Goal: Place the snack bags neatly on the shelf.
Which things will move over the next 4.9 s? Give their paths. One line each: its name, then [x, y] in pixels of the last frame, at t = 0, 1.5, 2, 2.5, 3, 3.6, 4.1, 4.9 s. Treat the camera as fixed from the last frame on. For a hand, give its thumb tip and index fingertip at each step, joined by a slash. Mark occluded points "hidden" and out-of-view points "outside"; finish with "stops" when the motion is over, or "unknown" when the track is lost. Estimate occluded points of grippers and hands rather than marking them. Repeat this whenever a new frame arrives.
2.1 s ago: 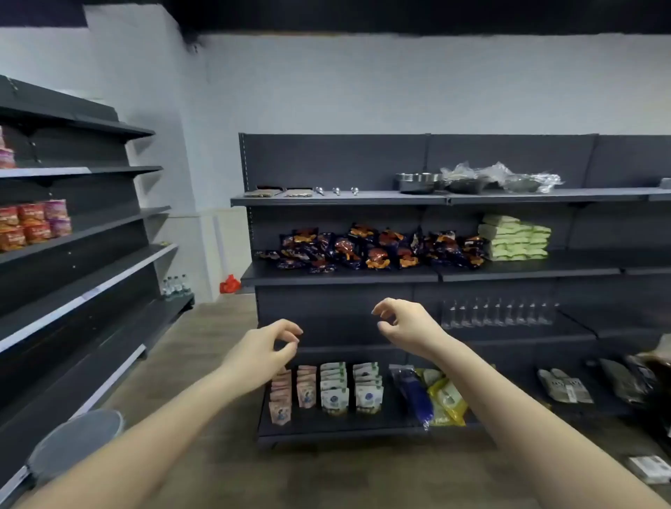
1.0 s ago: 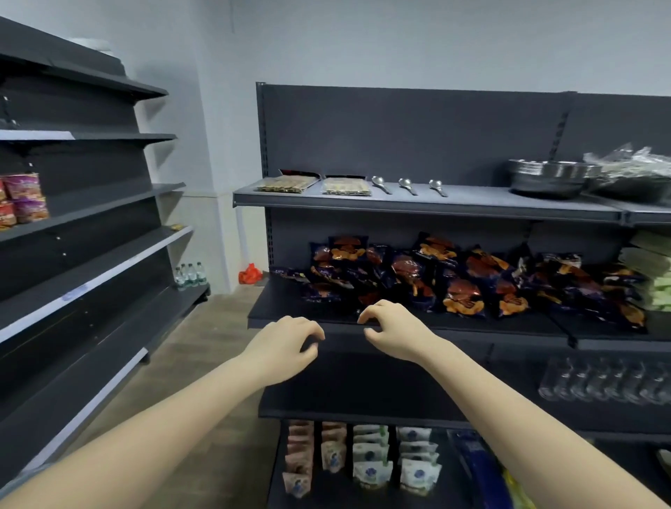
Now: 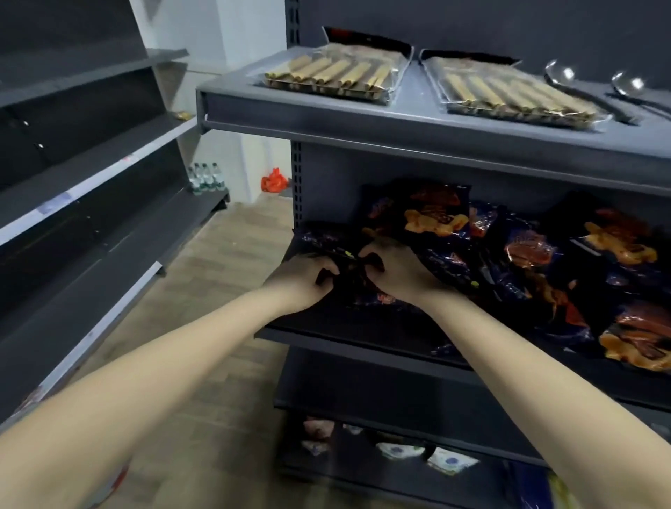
dark blue chip bag: [333, 252] [330, 245] [321, 245] [302, 226] [305, 240] [317, 214] [326, 213] [319, 202]
left hand: [332, 278]/[340, 271] [326, 277]/[326, 237] [320, 263]/[307, 227] [309, 235]/[309, 236] [303, 236]/[307, 219] [319, 238]/[306, 216] [313, 228]/[299, 204] [416, 223]/[401, 209]
right hand: [369, 264]/[361, 256] [318, 268]/[331, 229] [320, 266]/[335, 229] [297, 252]/[306, 225] [308, 249]/[315, 228] [327, 231]/[350, 217] [334, 245]/[337, 229] [431, 279]/[429, 258]

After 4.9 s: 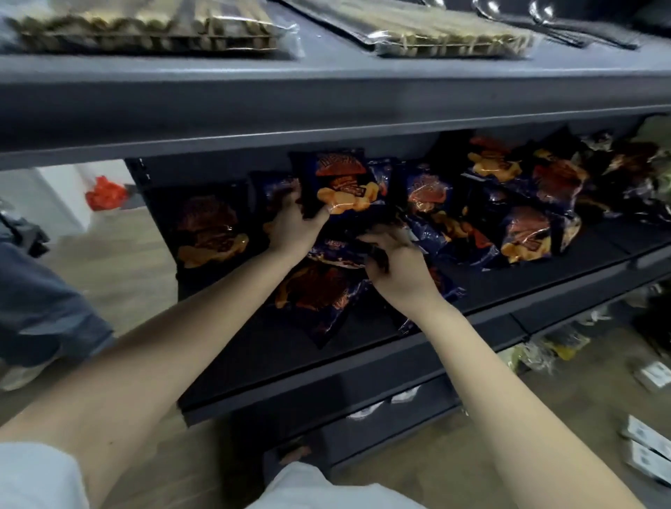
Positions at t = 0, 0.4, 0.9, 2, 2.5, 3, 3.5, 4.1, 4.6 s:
dark blue chip bag: [341, 184] [352, 180] [285, 176] [204, 268] [216, 259] [214, 258] [201, 257] [219, 257] [212, 248]
left hand: [329, 204]/[303, 192] [338, 185]/[325, 188] [263, 191]/[251, 185] [197, 281]/[178, 264] [211, 283]/[184, 250] [210, 281]/[179, 262] [213, 288]/[170, 261] [238, 281]/[212, 246] [409, 242]/[415, 192]
right hand: [370, 260]/[358, 238] [391, 268]/[381, 242] [333, 209]/[356, 174] [220, 276]/[233, 241] [235, 280]/[260, 234] [232, 275]/[263, 236] [238, 273]/[235, 216] [354, 239]/[360, 194] [415, 261]/[414, 215]

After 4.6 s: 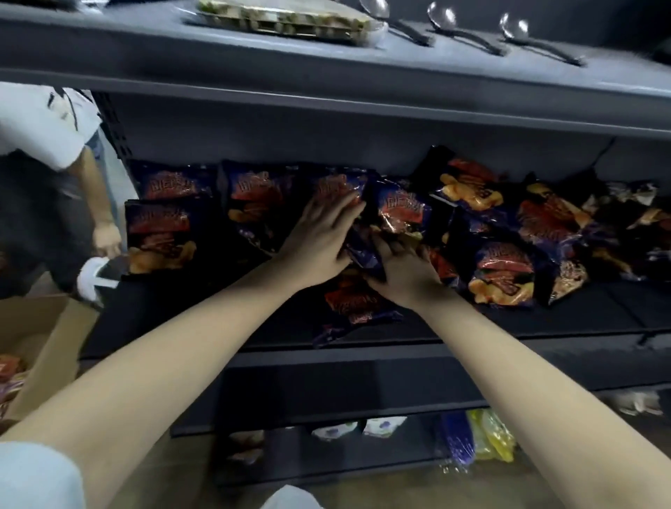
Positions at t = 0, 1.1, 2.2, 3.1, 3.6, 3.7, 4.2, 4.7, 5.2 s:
dark blue chip bag: [362, 250] [216, 286] [152, 259] [153, 252] stops
dark blue chip bag: [442, 267] [442, 267] [442, 267] [442, 267] [442, 267] [442, 267] [431, 262] [423, 255] [356, 243]
left hand: [349, 252]/[361, 201] [152, 262]/[198, 257] [148, 276]/[116, 243] [232, 240]/[208, 194] [394, 298]/[407, 273] [406, 287]/[416, 252] [433, 276]/[414, 243] [416, 242]/[387, 227] [343, 254]/[307, 208]
right hand: [361, 275]/[374, 228] [251, 220]/[248, 205] [163, 276]/[201, 229] [297, 295]/[314, 267] [428, 312]/[446, 293] [437, 309]/[452, 286] [463, 313]/[468, 281] [434, 304]/[431, 263] [358, 252]/[358, 248]

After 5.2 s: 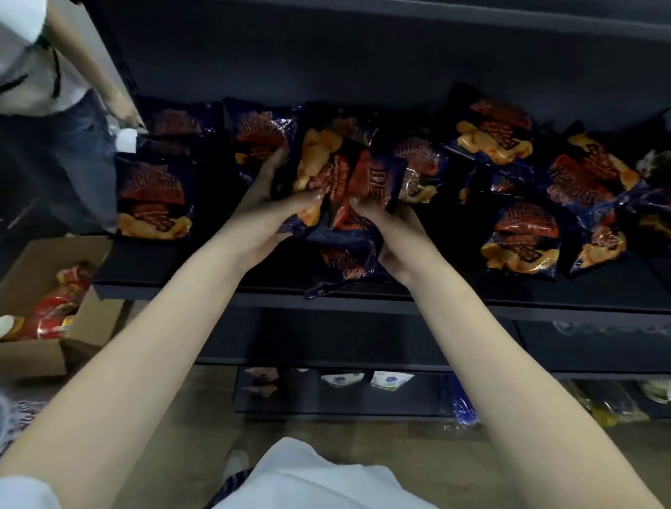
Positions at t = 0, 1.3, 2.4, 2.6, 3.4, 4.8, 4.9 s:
dark blue chip bag: [344, 187] [159, 237] [145, 232] stops
left hand: [327, 197]/[297, 147] [134, 223]/[130, 202] [176, 252]/[153, 200] [213, 243]/[198, 194] [382, 288]/[390, 233] [265, 251]/[247, 211] [273, 249]/[258, 212]
right hand: [346, 197]/[353, 195] [219, 201]/[225, 184] [253, 237]/[256, 226] [287, 245]/[289, 233] [408, 256]/[404, 237] [253, 236]/[239, 213] [258, 234]/[247, 213]

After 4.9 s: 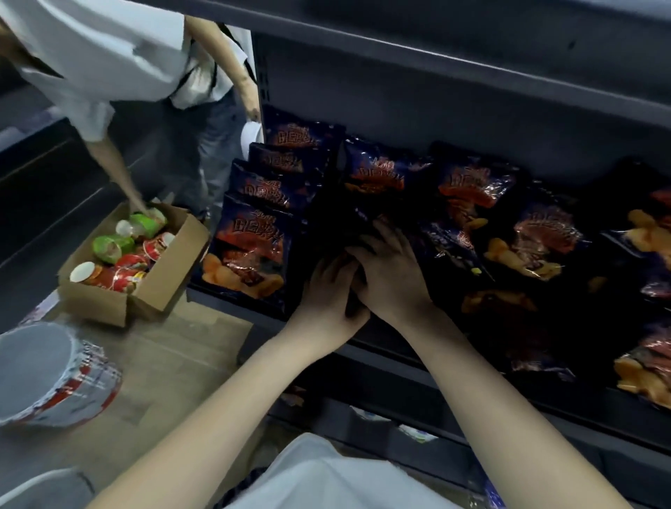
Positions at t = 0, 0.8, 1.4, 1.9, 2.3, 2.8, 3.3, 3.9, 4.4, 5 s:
dark blue chip bag: [285, 160] [285, 160] [313, 175] [296, 164] [293, 162] [288, 159] stops
dark blue chip bag: [380, 173] [380, 173] [380, 173] [380, 173] [380, 173] [380, 173] [380, 173] [380, 173] [380, 173] [370, 217]
dark blue chip bag: [401, 267] [401, 267] [401, 267] [401, 267] [401, 267] [401, 267] [401, 267] [417, 256] [441, 283] [442, 292]
left hand: [369, 298]/[362, 254] [409, 297]/[416, 261] [200, 142]/[216, 153] [233, 158]/[260, 178] [223, 155]/[262, 170] [204, 122]/[236, 124] [390, 202]/[414, 175] [454, 288]/[442, 234] [489, 326]/[497, 269] [357, 268]/[350, 238]
right hand: [355, 274]/[347, 249] [400, 266]/[394, 245] [332, 209]/[330, 196] [324, 211]/[332, 188] [343, 190]/[326, 195] [357, 182]/[343, 175] [453, 241]/[460, 207] [492, 320]/[525, 276] [501, 311]/[504, 269] [364, 251]/[366, 214]

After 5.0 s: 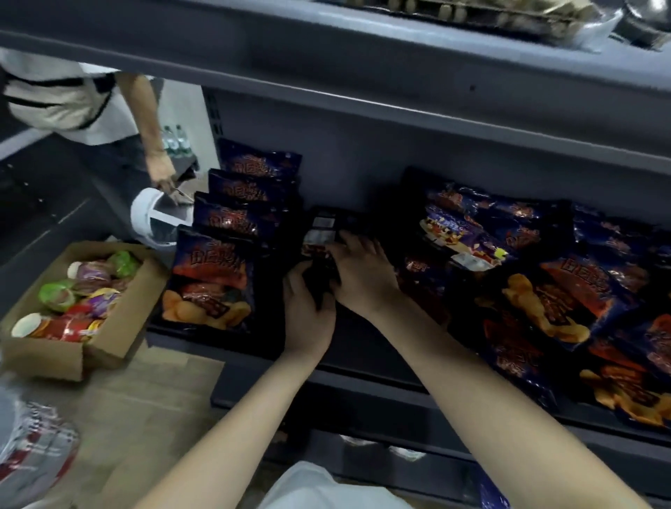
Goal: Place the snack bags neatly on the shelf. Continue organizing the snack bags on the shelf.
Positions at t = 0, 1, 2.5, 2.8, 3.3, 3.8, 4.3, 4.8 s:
dark blue chip bag: [330, 239] [337, 195] [324, 197] stops
dark blue chip bag: [388, 253] [388, 253] [388, 253] [387, 254] [388, 223] [354, 196] [354, 268] [355, 258]
left hand: [323, 292]/[313, 262] [326, 292]/[327, 270] [340, 286]/[341, 282] [343, 289]/[342, 285] [343, 290]/[345, 286] [337, 284]/[336, 273] [320, 270]/[311, 256] [327, 294]/[304, 257]
right hand: [329, 274]/[326, 237] [344, 167]/[338, 148] [363, 220]/[368, 193] [384, 270]/[387, 231] [400, 215]/[431, 192] [376, 185]/[380, 166] [381, 296]/[345, 290] [382, 257]/[390, 236]

